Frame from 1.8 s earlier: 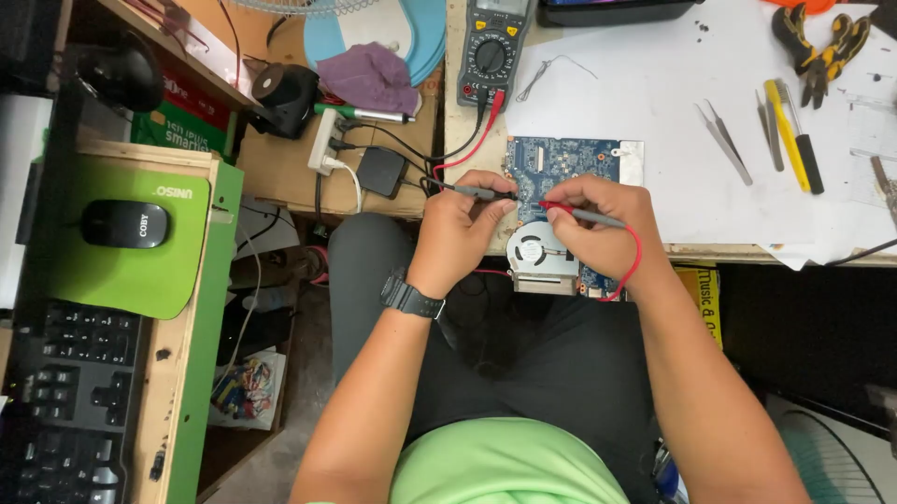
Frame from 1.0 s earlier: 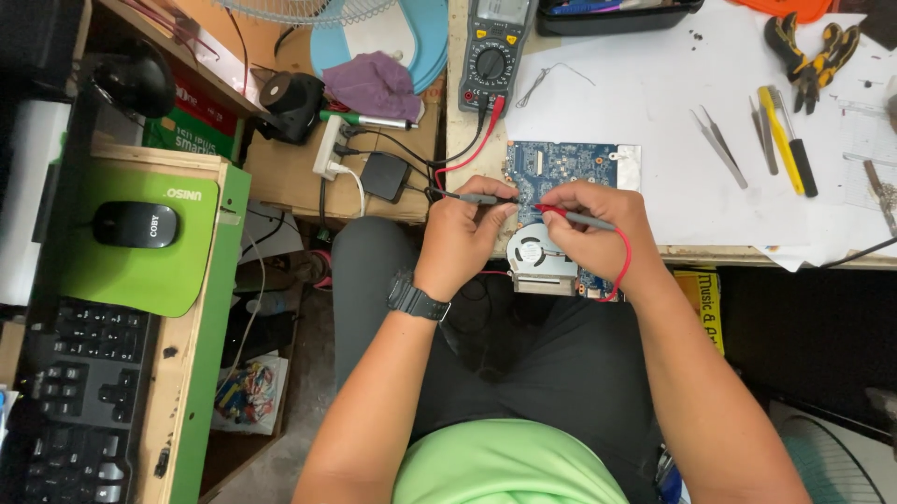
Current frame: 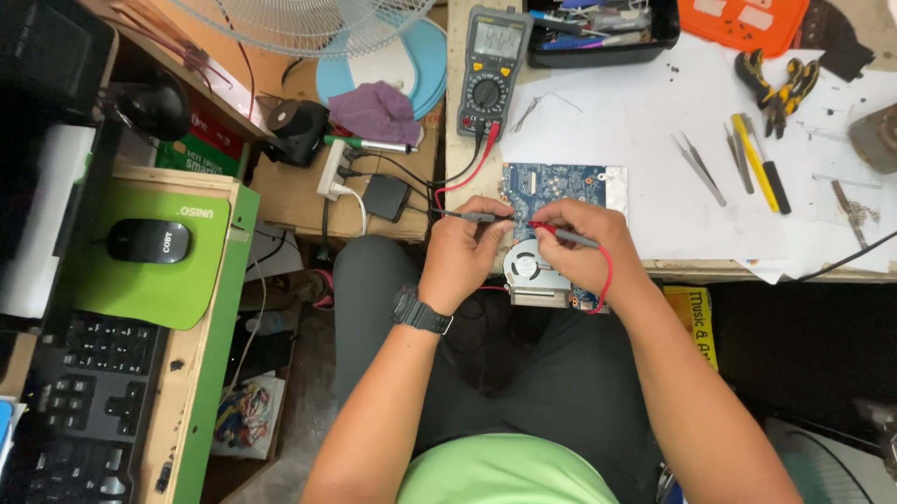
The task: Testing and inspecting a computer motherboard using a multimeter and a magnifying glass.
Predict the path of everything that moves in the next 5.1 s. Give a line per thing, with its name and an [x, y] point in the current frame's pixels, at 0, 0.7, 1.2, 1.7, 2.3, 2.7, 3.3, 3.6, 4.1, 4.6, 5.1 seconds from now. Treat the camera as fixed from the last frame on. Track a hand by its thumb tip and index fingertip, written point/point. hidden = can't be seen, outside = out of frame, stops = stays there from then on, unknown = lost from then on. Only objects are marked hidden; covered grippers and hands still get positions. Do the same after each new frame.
multimeter probe with black lead: [482, 217] [489, 217] [494, 218] [495, 215] [496, 218] [493, 216] [491, 215] [466, 211] [461, 272] [476, 292] [534, 289]
multimeter probe with red lead: [565, 234] [566, 233] [569, 232] [573, 230] [571, 232] [572, 233] [570, 234] [575, 244] [501, 327] [488, 296] [495, 300]
left hand: [511, 221]/[511, 213] [512, 223]/[512, 213] [513, 222]/[513, 212] [514, 222]/[515, 213] [513, 221]/[513, 212] [514, 222]/[514, 213] [513, 221]/[513, 212] [496, 218]/[496, 208] [472, 287]/[480, 251] [486, 312]/[508, 292] [508, 333]/[510, 265]
right hand: [541, 231]/[536, 222] [540, 232]/[536, 220] [541, 231]/[539, 219] [543, 231]/[542, 221] [543, 231]/[543, 222] [544, 231]/[543, 221] [544, 231]/[540, 221] [547, 237]/[544, 226] [492, 328]/[479, 313] [480, 313]/[496, 323] [532, 289]/[521, 273]

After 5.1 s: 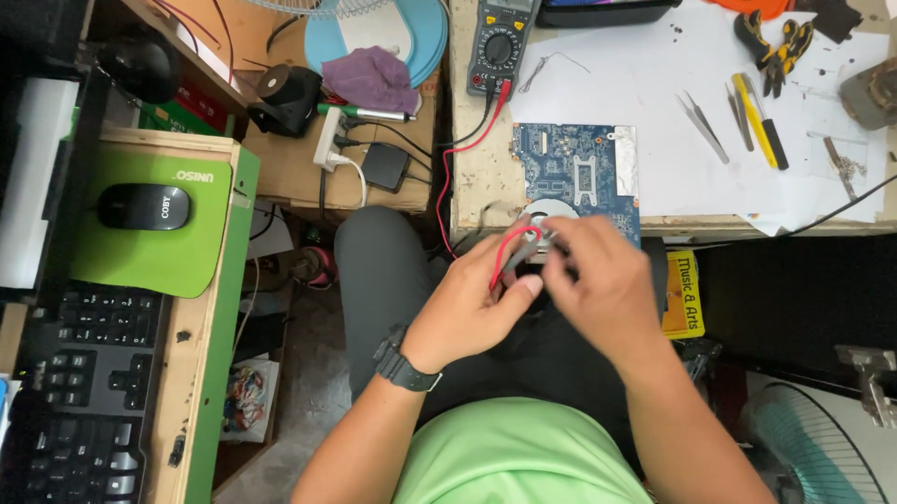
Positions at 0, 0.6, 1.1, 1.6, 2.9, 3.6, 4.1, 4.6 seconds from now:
multimeter probe with black lead: [558, 244] [589, 225] [570, 207] stops
multimeter probe with red lead: [520, 255] [491, 251] [490, 182] [495, 183] [498, 185] [504, 191] stops
left hand: [534, 287]/[534, 220] [498, 247]/[511, 248] [514, 184]/[513, 171] [515, 182]/[517, 171] [518, 183]/[519, 174] [522, 185]/[527, 177] stops
right hand: [555, 244]/[545, 227] [567, 218]/[578, 204] [550, 196]/[554, 189] stops

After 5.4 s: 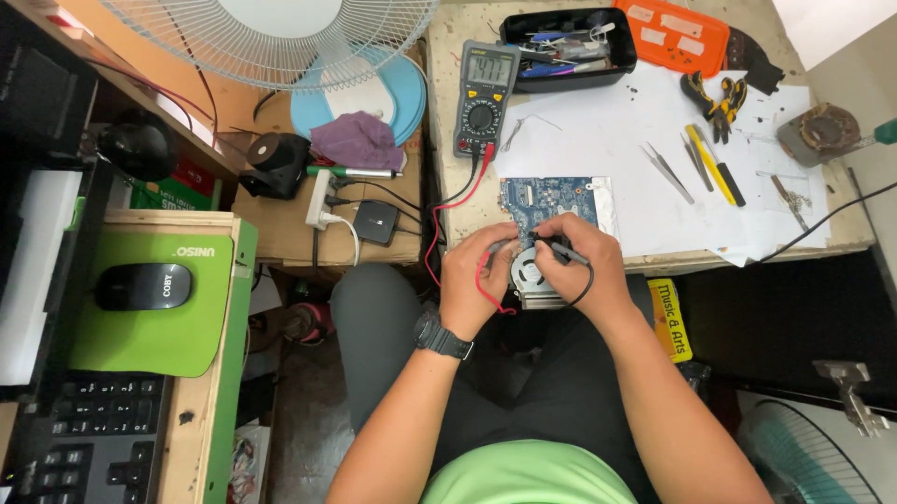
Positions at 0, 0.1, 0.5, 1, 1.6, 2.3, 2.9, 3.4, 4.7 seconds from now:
multimeter probe with black lead: [562, 249] [562, 251] [562, 251] [579, 266] [368, 407] hidden hidden hidden hidden
multimeter probe with red lead: [499, 245] [498, 245] [495, 244] [433, 270] [348, 393] hidden hidden hidden hidden
left hand: [517, 240]/[520, 236] [516, 240]/[519, 235] [515, 240]/[518, 234] [454, 264]/[455, 255] [360, 386]/[375, 346] [336, 418]/[321, 399] [448, 404]/[448, 379] [195, 453]/[167, 425] outside/[316, 480]
right hand: [538, 244]/[539, 233] [537, 245]/[540, 236] [538, 247]/[539, 236] [552, 260]/[556, 252] [381, 409]/[346, 385] [386, 433]/[358, 421] [501, 377]/[486, 361] [472, 364]/[457, 355] outside/[263, 456]

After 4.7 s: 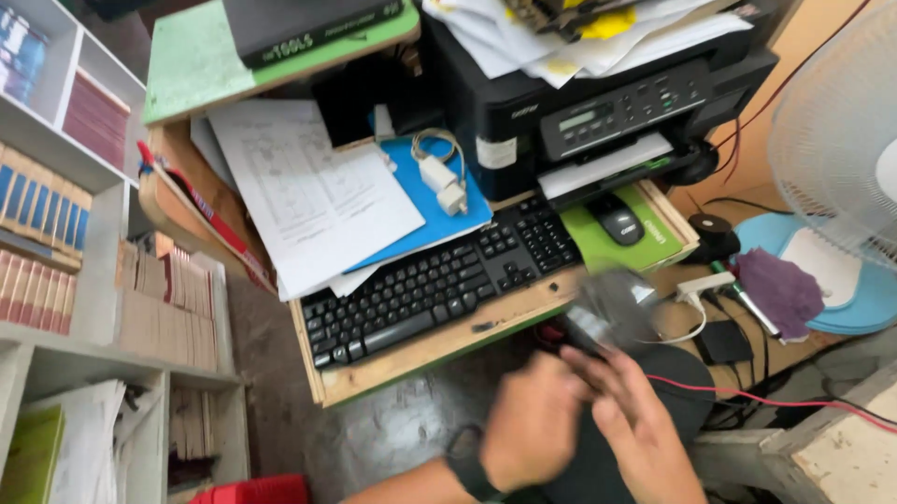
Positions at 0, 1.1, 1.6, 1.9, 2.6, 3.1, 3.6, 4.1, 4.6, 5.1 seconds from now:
black magnifying glass: [611, 311] [611, 330] [695, 354] outside outside outside outside outside outside outside
smartphone: [350, 106] [352, 89] [583, 318] [781, 372] outside outside outside outside outside outside
left hand: [577, 388]/[591, 396] [348, 111]/[357, 129] [571, 345]/[578, 293] [744, 410]/[755, 353] outside outside outside outside outside outside
right hand: [603, 405]/[595, 348] [591, 357]/[572, 353] [676, 399]/[667, 376] [872, 489]/[870, 466] outside outside outside outside outside outside

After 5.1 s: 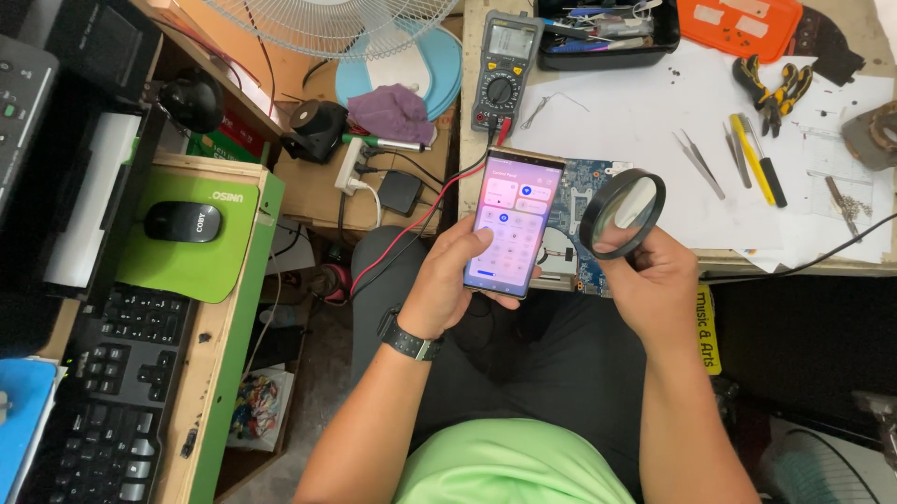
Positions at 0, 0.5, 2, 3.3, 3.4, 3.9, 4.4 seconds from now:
black magnifying glass: [622, 216] [617, 218] [621, 202] [608, 242] [611, 240] [635, 234] [609, 240]
smartphone: [513, 224] [508, 225] [502, 180] [507, 212] [510, 212] [507, 203] [497, 200]
left hand: [493, 232]/[518, 215] [485, 221]/[516, 218] [515, 233]/[478, 182] [528, 255]/[501, 211] [530, 256]/[503, 210] [515, 255]/[491, 199] [498, 244]/[484, 172]
right hand: [601, 230]/[601, 246] [594, 236]/[598, 246] [608, 245]/[660, 188] [598, 283]/[645, 226] [602, 279]/[647, 223] [627, 276]/[671, 218] [605, 280]/[641, 220]

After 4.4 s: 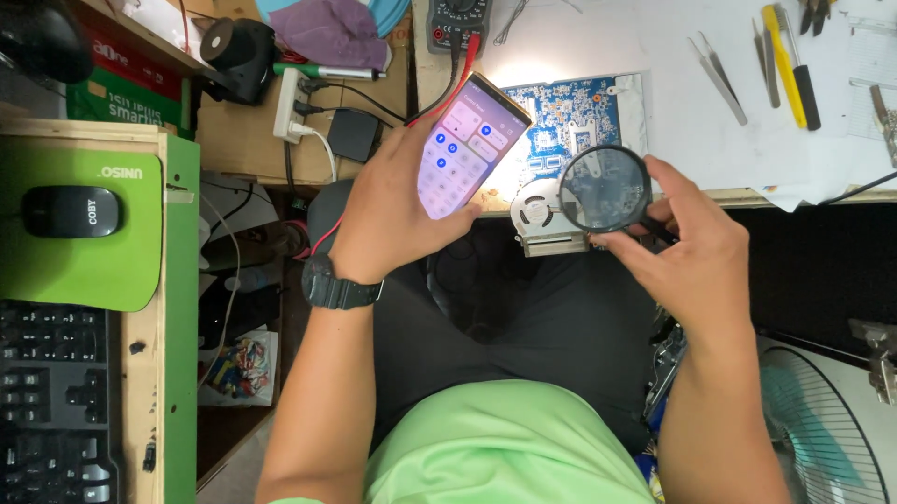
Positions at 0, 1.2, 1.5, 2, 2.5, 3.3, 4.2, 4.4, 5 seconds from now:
black magnifying glass: [605, 189] [552, 190] [548, 192] [556, 202] [558, 202] [559, 203] [566, 201] [562, 201] [555, 198]
smartphone: [467, 151] [478, 134] [478, 135] [462, 160] [469, 171] [467, 168] [464, 166] [464, 164] [475, 154]
left hand: [472, 207]/[447, 114] [492, 185]/[457, 98] [485, 194]/[462, 106] [468, 222]/[441, 140] [478, 229]/[443, 145] [477, 225]/[443, 145] [476, 222]/[447, 148] [476, 219]/[447, 143] [488, 205]/[453, 131]
right hand: [600, 237]/[645, 162] [559, 233]/[598, 152] [560, 231]/[590, 154] [558, 244]/[608, 163] [558, 247]/[609, 163] [557, 250]/[609, 165] [568, 248]/[621, 163] [564, 248]/[615, 163] [562, 242]/[608, 158]

